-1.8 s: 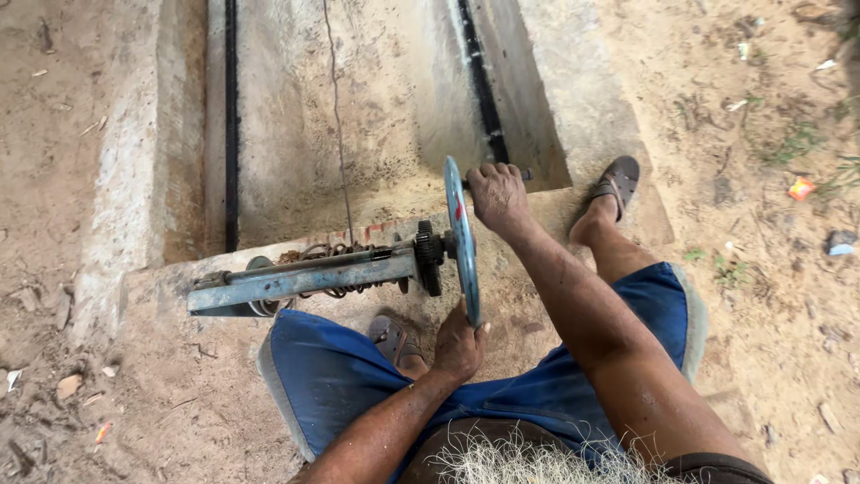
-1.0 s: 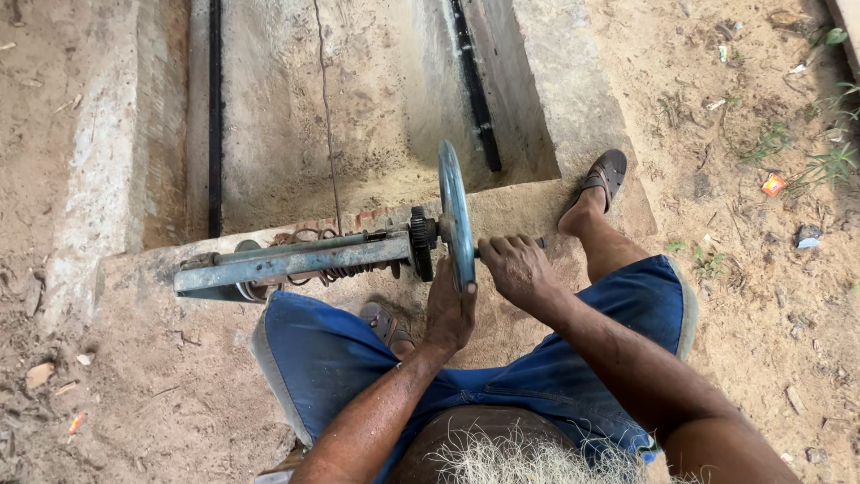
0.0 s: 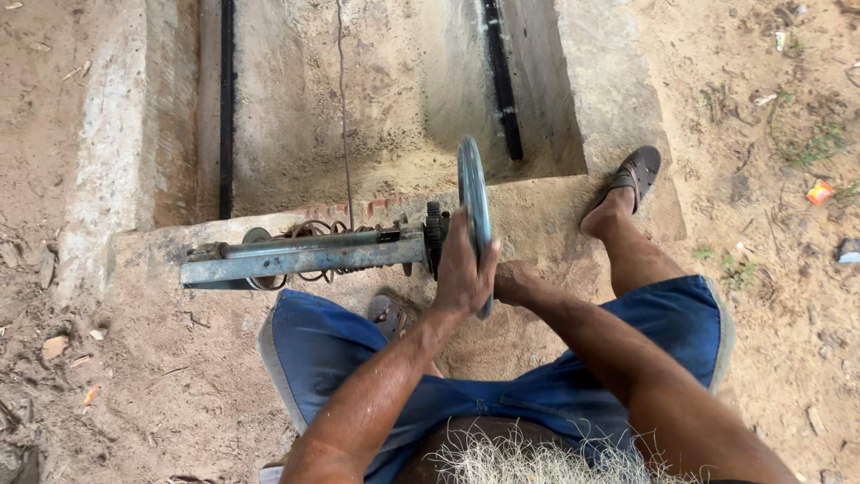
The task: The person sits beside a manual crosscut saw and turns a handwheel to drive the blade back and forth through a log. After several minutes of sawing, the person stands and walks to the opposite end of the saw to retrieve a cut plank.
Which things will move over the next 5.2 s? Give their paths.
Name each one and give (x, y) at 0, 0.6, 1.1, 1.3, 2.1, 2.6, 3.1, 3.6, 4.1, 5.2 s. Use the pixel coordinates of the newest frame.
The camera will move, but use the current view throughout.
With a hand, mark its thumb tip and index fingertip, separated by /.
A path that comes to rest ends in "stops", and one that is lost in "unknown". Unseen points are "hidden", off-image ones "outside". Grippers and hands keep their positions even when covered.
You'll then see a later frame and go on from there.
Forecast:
blue metal handwheel: (474, 226) (475, 221) (474, 222) (474, 220) (473, 211) (475, 222) (476, 223) (475, 212) (482, 216) (468, 201)
left hand: (495, 238)/(482, 220) (485, 135)/(466, 152) (484, 152)/(472, 156) (489, 168)/(469, 154) (499, 271)/(472, 235) (491, 312)/(484, 278) (421, 220)/(419, 196) (413, 182)/(409, 159) (434, 177)/(434, 163) (450, 176)/(448, 156)
right hand: (483, 289)/(483, 285) (472, 243)/(473, 241) (479, 242)/(480, 237) (479, 227)/(483, 224) (479, 163)/(480, 165) (485, 149)/(482, 149) (508, 289)/(511, 288) (509, 197)/(511, 199) (521, 230)/(521, 233) (458, 231)/(459, 235)

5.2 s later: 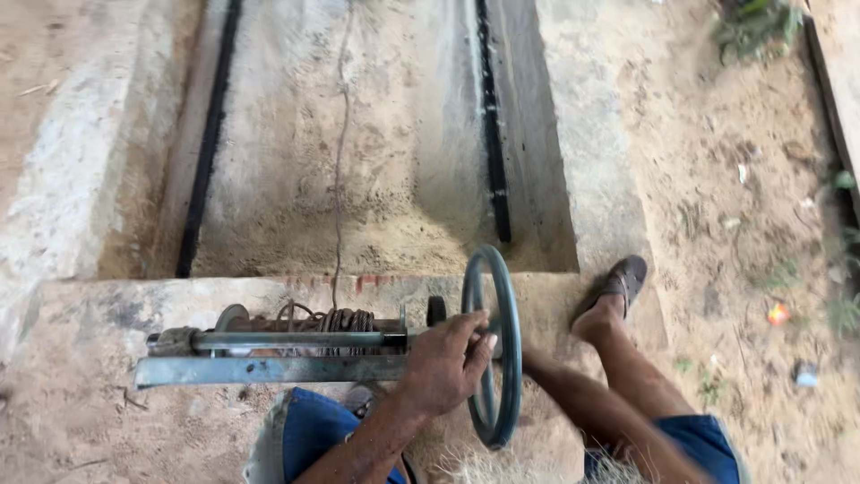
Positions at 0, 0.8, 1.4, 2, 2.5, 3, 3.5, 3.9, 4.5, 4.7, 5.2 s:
left hand: (493, 342)/(488, 312) (513, 348)/(511, 331) (524, 325)/(520, 298) (525, 355)/(516, 324) (516, 351)/(511, 325) (524, 358)/(516, 327) (521, 359)/(514, 333) (512, 356)/(506, 337) (525, 345)/(517, 326) (511, 339)/(500, 312) (503, 349)/(495, 321)
right hand: (469, 363)/(467, 362) (561, 348)/(560, 345) (524, 378)/(524, 377) (511, 417)/(510, 416) (524, 427)/(524, 427) (550, 396)/(551, 395) (560, 363)/(562, 361) (515, 275)/(519, 272) (514, 274)/(520, 270) (553, 402)/(555, 400) (561, 381)/(562, 378)

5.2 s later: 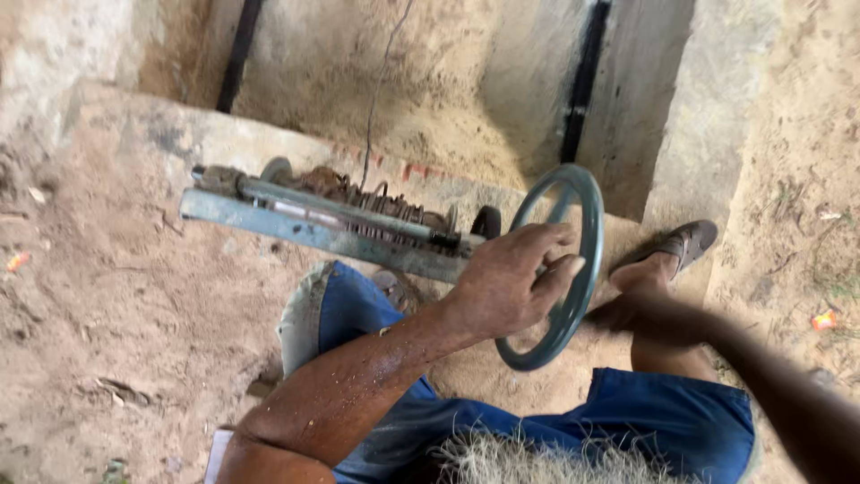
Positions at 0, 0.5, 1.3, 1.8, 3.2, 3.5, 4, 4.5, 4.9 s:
left hand: (574, 271)/(569, 240) (586, 276)/(579, 240) (589, 289)/(583, 249) (596, 294)/(589, 253) (595, 303)/(586, 264) (579, 266)/(567, 231) (593, 282)/(575, 235) (599, 266)/(570, 224) (613, 288)/(580, 231)
right hand: (597, 315)/(596, 313) (618, 276)/(618, 273) (513, 310)/(504, 300) (532, 337)/(522, 331) (511, 324)/(508, 318) (558, 198)/(562, 194) (515, 342)/(516, 340) (603, 229)/(608, 219) (520, 289)/(514, 277)

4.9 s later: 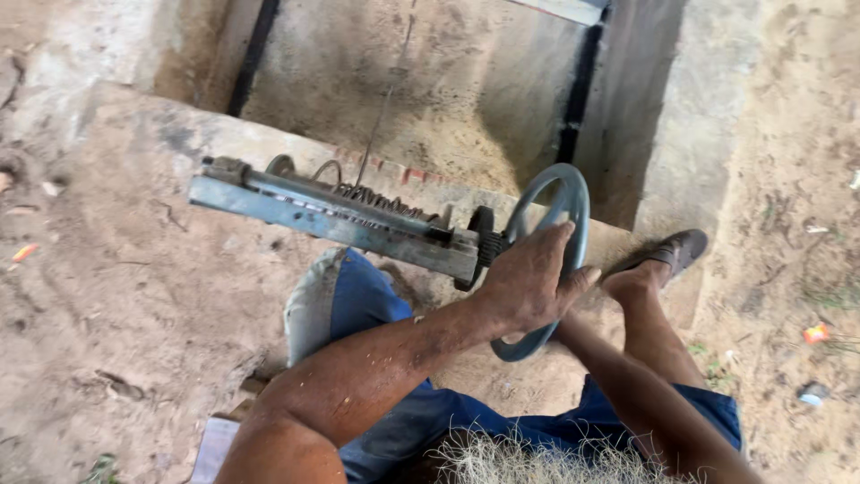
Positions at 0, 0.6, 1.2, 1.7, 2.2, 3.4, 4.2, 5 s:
blue metal handwheel: (540, 261) (540, 259) (539, 255) (571, 255) (559, 259) (545, 283) (547, 251) (556, 282)
blue steel carriage frame: (562, 9) (538, 12) (532, 58) (511, 77) outside stops
left hand: (593, 272)/(563, 222) (588, 276)/(558, 253) (571, 305)/(552, 252) (595, 340)/(574, 299) (540, 322)/(534, 295) (316, 312)/(318, 266) outside outside
right hand: (510, 285)/(505, 275) (585, 215)/(586, 190) (575, 249)/(556, 242) (602, 291)/(583, 278) (688, 442)/(695, 414) (617, 411)/(621, 386) (459, 187)/(482, 209) outside

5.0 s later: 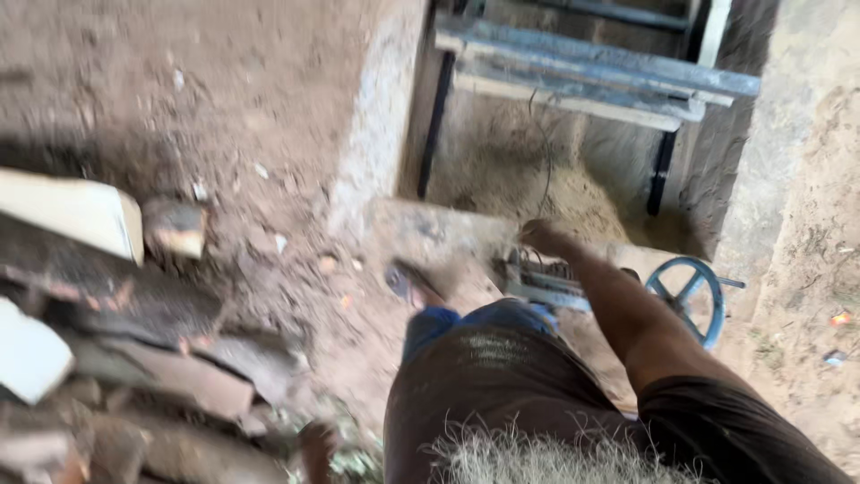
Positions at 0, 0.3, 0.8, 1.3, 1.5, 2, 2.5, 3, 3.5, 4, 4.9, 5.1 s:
left hand: (338, 399)/(331, 393) (171, 305)/(176, 293) (191, 166)/(200, 167) outside outside outside outside outside outside outside outside outside
right hand: (508, 237)/(516, 233) (477, 220)/(492, 221) (406, 31)/(417, 40) outside outside outside outside outside outside outside outside outside

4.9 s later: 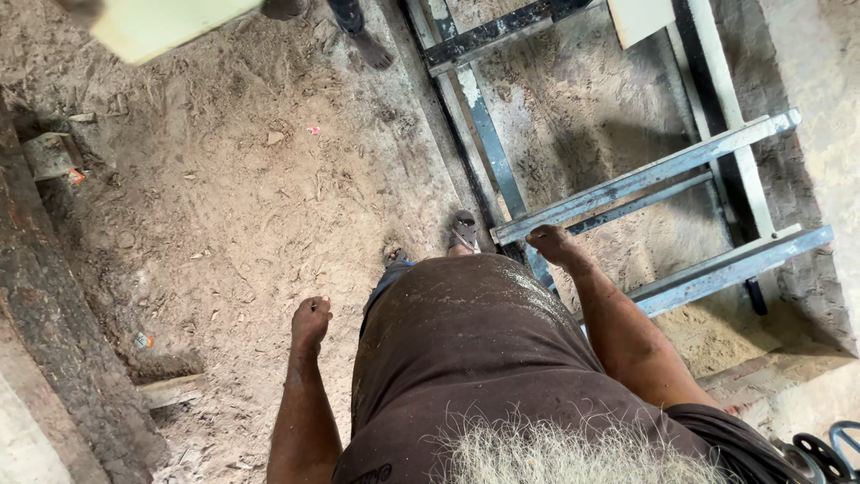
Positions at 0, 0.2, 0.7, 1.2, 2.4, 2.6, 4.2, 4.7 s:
blue steel carriage frame: (632, 168) (632, 168) (632, 168) (632, 168) (635, 122) (633, 101) (497, 18) (497, 18)
pale sawn wooden plank: (641, 19) (641, 19) (641, 19) (641, 19) (641, 19) (641, 19) outside outside
left hand: (331, 290)/(324, 291) (331, 292)/(324, 294) (340, 282)/(335, 284) (356, 243)/(349, 243) outside outside outside unknown
right hand: (518, 235)/(520, 234) (517, 239)/(520, 239) (531, 243)/(533, 242) (543, 225)/(546, 224) (544, 160)/(544, 172) (516, 132)/(518, 144) outside unknown

